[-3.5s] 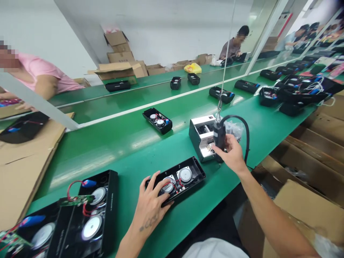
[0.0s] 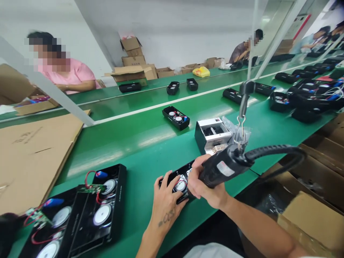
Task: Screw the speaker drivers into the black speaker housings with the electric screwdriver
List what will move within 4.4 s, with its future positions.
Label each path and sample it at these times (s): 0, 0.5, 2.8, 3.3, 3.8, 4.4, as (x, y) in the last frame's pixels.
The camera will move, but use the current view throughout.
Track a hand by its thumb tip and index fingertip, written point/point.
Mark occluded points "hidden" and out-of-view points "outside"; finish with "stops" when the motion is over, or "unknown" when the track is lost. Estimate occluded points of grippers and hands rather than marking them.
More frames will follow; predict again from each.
black electric screwdriver: (221, 167) (195, 172) (227, 141) stops
black speaker housing: (183, 183) (179, 181) (158, 125) stops
black speaker housing: (107, 203) (107, 203) (146, 194) (173, 184) (174, 181) (176, 185)
left hand: (187, 196)/(186, 193) (186, 194)/(188, 185) (175, 194)/(179, 179) (143, 198)/(149, 190) (163, 204)/(164, 193) (170, 201)/(170, 197)
right hand: (191, 180)/(195, 167) (171, 186)/(178, 179) unknown

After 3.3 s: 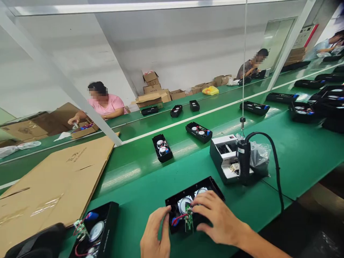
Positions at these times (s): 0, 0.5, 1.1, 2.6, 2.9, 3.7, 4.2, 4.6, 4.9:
black electric screwdriver: (243, 159) (243, 159) (243, 159) (243, 159) (242, 156) (249, 147) (247, 177) (237, 178) (256, 174)
black speaker housing: (193, 204) (192, 201) (194, 205) (195, 204) (198, 203) (202, 203) (201, 202) stops
left hand: (165, 216)/(170, 208) (184, 226)/(184, 214) (190, 223)/(191, 218) (192, 222)/(192, 220) (190, 221)/(191, 223) (191, 221)/(192, 222) (194, 222)/(196, 225) stops
right hand: (199, 217)/(193, 210) (199, 209)/(193, 217) (202, 223)/(196, 223) (205, 197)/(201, 191) (235, 165)/(239, 158) (232, 157)/(237, 151) (222, 188)/(224, 176) (213, 190)/(217, 179) (228, 185)/(230, 172)

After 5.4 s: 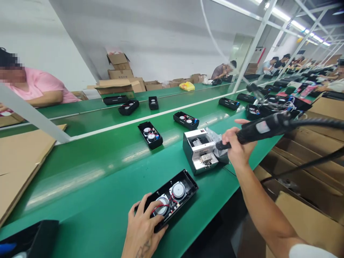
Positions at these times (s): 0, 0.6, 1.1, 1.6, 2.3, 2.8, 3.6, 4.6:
black electric screwdriver: (255, 131) (210, 157) (176, 192) (172, 190) (175, 188) (190, 176) (189, 174) (185, 188)
left hand: (160, 219)/(163, 222) (163, 221)/(163, 222) (166, 220)/(170, 207) unknown
right hand: (223, 129)/(230, 123) (195, 169)/(197, 159) (146, 219)/(154, 197) (146, 215)/(151, 196) (150, 212)/(155, 194) (171, 184)/(177, 174) (171, 181)/(177, 173) (157, 207)/(163, 192)

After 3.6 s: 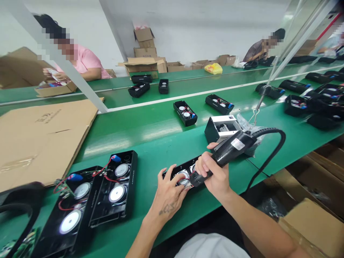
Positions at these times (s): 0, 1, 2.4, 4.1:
black electric screwdriver: (226, 153) (224, 163) (207, 170) (248, 149)
left hand: (186, 185)/(187, 189) (189, 191)/(190, 186) (185, 188)/(187, 185) (201, 181)/(200, 181)
right hand: (204, 155)/(209, 150) (191, 174)/(198, 163) (181, 184)/(188, 176) (217, 159)/(221, 156)

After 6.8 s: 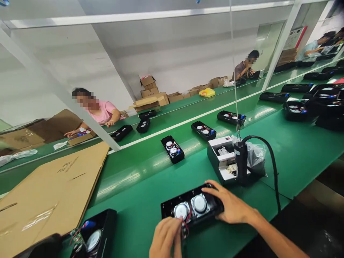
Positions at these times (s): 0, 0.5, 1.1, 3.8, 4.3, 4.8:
black electric screwdriver: (241, 162) (241, 162) (241, 162) (273, 154) (240, 148) (238, 191)
black speaker housing: (192, 206) (190, 203) (188, 205) hidden (202, 207) (201, 208)
right hand: (220, 217)/(203, 191) (190, 214)/(187, 212) (198, 214)/(194, 223) (248, 155)/(248, 150) (227, 158)/(231, 153) (208, 208)/(209, 189)

